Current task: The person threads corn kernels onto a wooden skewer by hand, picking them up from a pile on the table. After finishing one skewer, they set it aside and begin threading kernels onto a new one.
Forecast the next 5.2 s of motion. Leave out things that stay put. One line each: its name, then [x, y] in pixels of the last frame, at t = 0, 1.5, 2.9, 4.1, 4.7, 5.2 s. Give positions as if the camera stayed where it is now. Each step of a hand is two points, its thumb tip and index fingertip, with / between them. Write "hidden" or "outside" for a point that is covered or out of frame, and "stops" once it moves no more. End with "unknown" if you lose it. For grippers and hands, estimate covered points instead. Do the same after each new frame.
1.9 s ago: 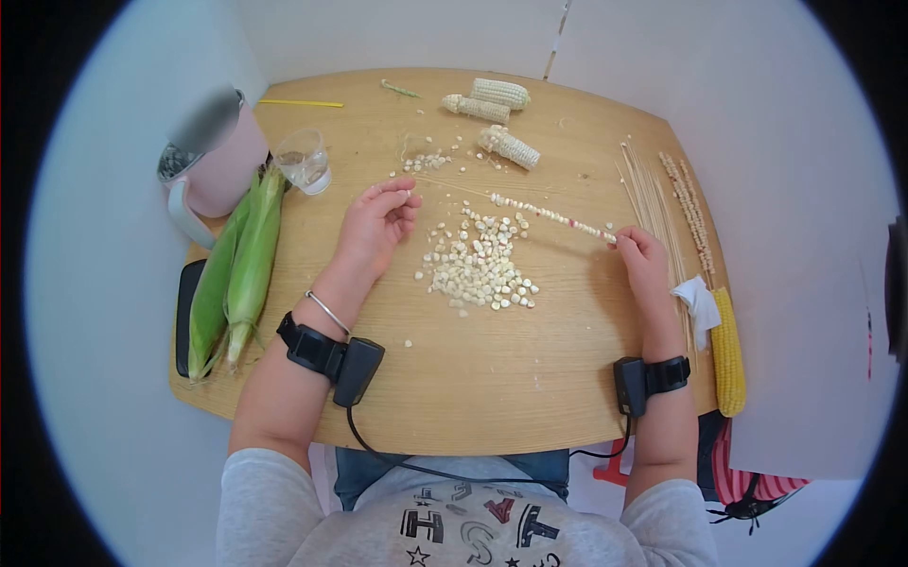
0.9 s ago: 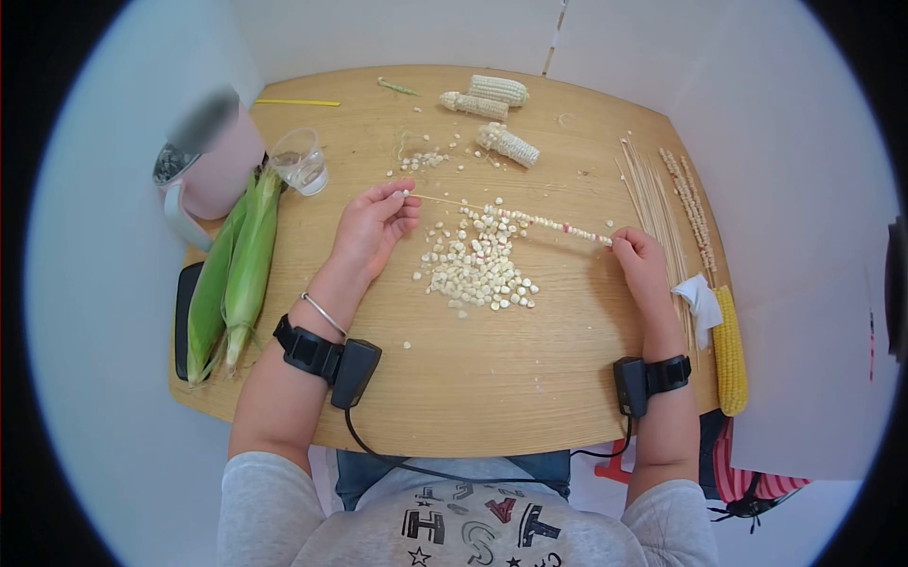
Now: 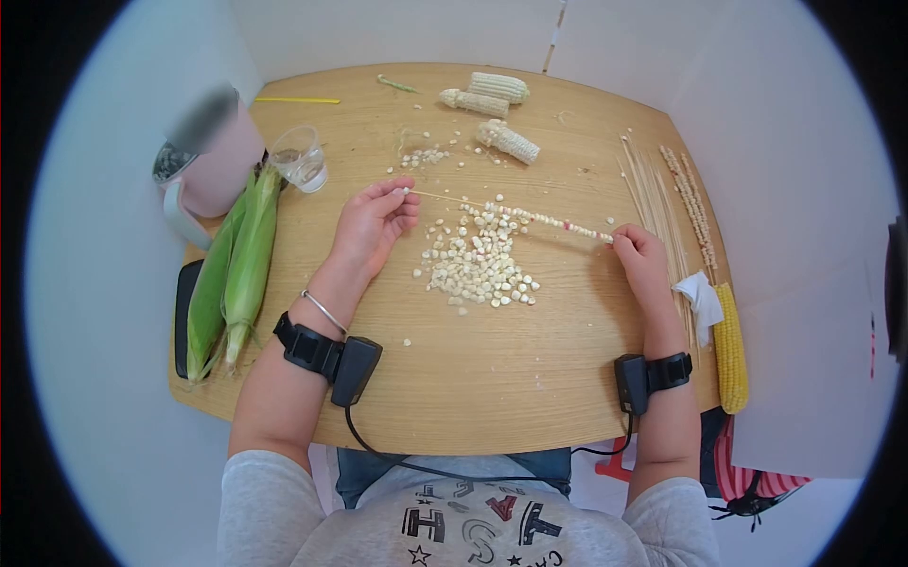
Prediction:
wooden skewer threaded with corn kernels: hidden [515, 210] [514, 211] [516, 186] [503, 208] [502, 209]
left hand: [400, 192]/[410, 183] [403, 191]/[408, 179] [411, 195]/[418, 182] [453, 237]/[456, 219] [465, 250]/[475, 233] [464, 250]/[464, 244]

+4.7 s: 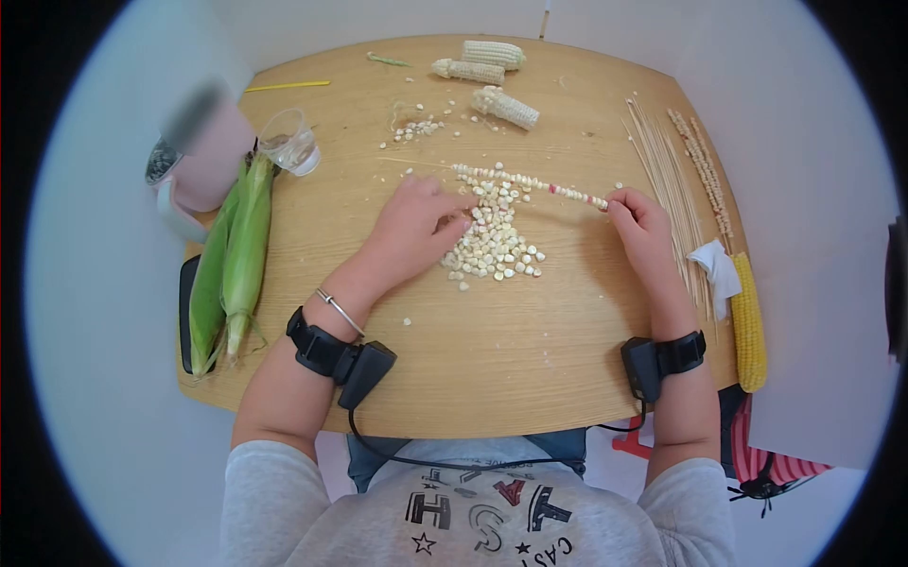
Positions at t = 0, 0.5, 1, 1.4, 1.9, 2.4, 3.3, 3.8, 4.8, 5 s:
wooden skewer threaded with corn kernels: [502, 176] [502, 177] [502, 176] [511, 173] [515, 175] hidden hidden [520, 183] stops
white corn kernel: hidden hidden [460, 202] [409, 162] [401, 163] [400, 169] [403, 171] [405, 170] [403, 160] [403, 159]
left hand: [462, 222]/[472, 204] [462, 222]/[461, 216] [456, 212]/[453, 204] [400, 166]/[406, 163] [390, 168]/[402, 156] [392, 170]/[401, 156] [395, 172]/[394, 159] [398, 172]/[393, 159] [394, 162]/[402, 158] [395, 161]/[405, 159]

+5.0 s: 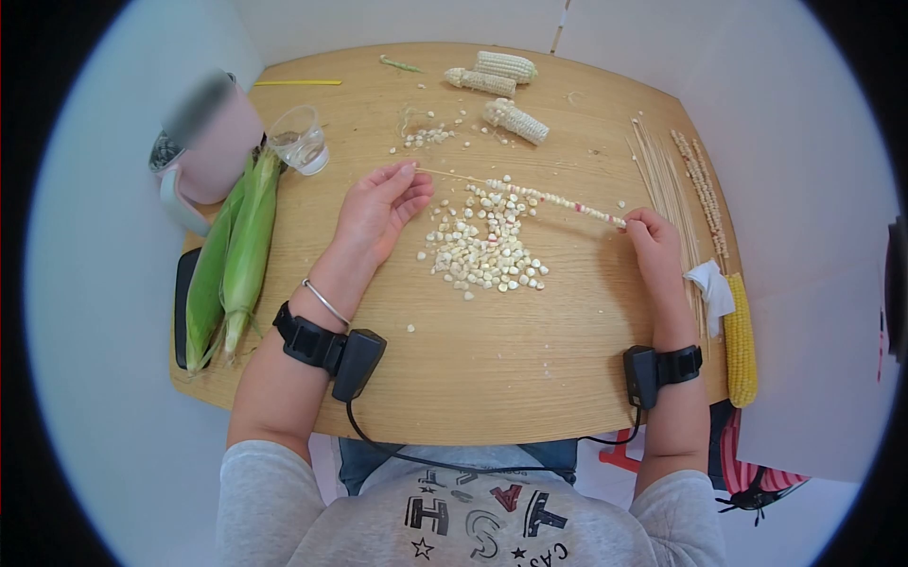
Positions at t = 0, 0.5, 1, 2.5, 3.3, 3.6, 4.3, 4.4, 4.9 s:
left hand: [407, 167]/[416, 165] [406, 166]/[413, 167] [421, 170]/[428, 168] [476, 226]/[498, 216] [446, 207]/[449, 199] [440, 220]/[451, 209] [395, 173]/[399, 168] [392, 168]/[397, 166] [392, 169]/[403, 161]

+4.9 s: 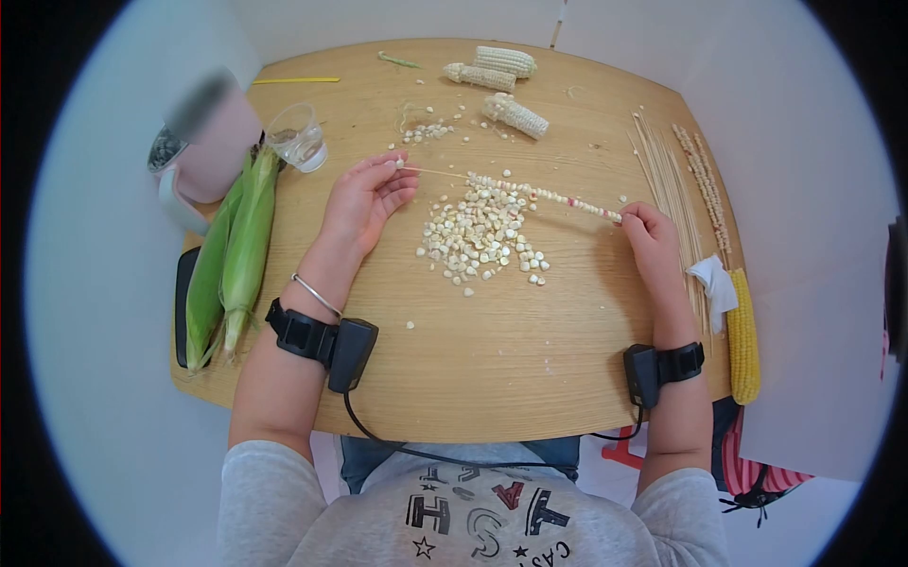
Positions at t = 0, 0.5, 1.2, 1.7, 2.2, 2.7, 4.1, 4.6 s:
left hand: [390, 165]/[401, 157] [391, 166]/[403, 156] [390, 165]/[400, 158] [391, 165]/[401, 159] [391, 164]/[402, 160] [395, 165]/[403, 160] [406, 172]/[414, 169] [403, 161]/[409, 155]

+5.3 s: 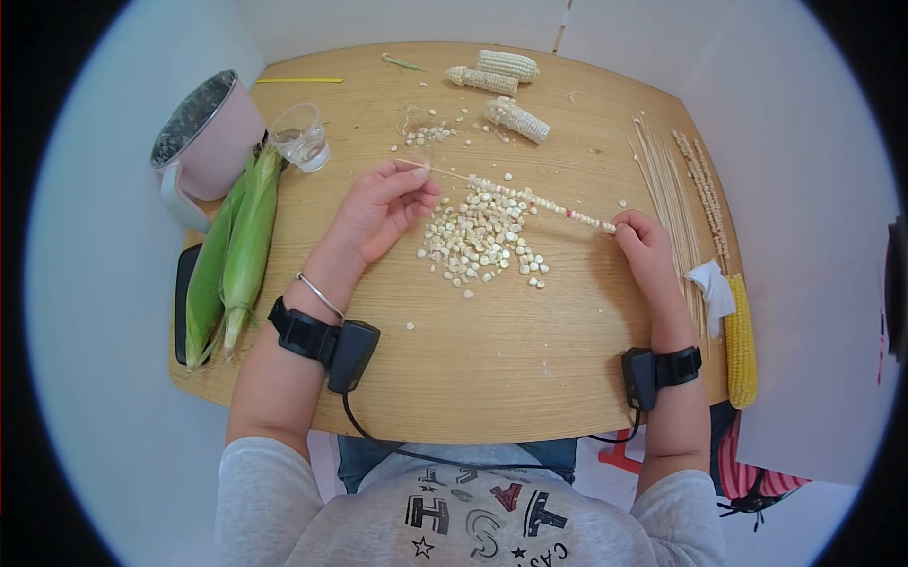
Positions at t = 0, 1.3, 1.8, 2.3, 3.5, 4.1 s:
wooden skewer threaded with corn kernels: [514, 193] [512, 181] [513, 184] [524, 171] hidden [516, 180]
left hand: [418, 172]/[425, 168] [470, 236]/[463, 231] [469, 261]/[472, 250] [460, 215]/[461, 204] [469, 227]/[473, 213] [432, 186]/[439, 173]

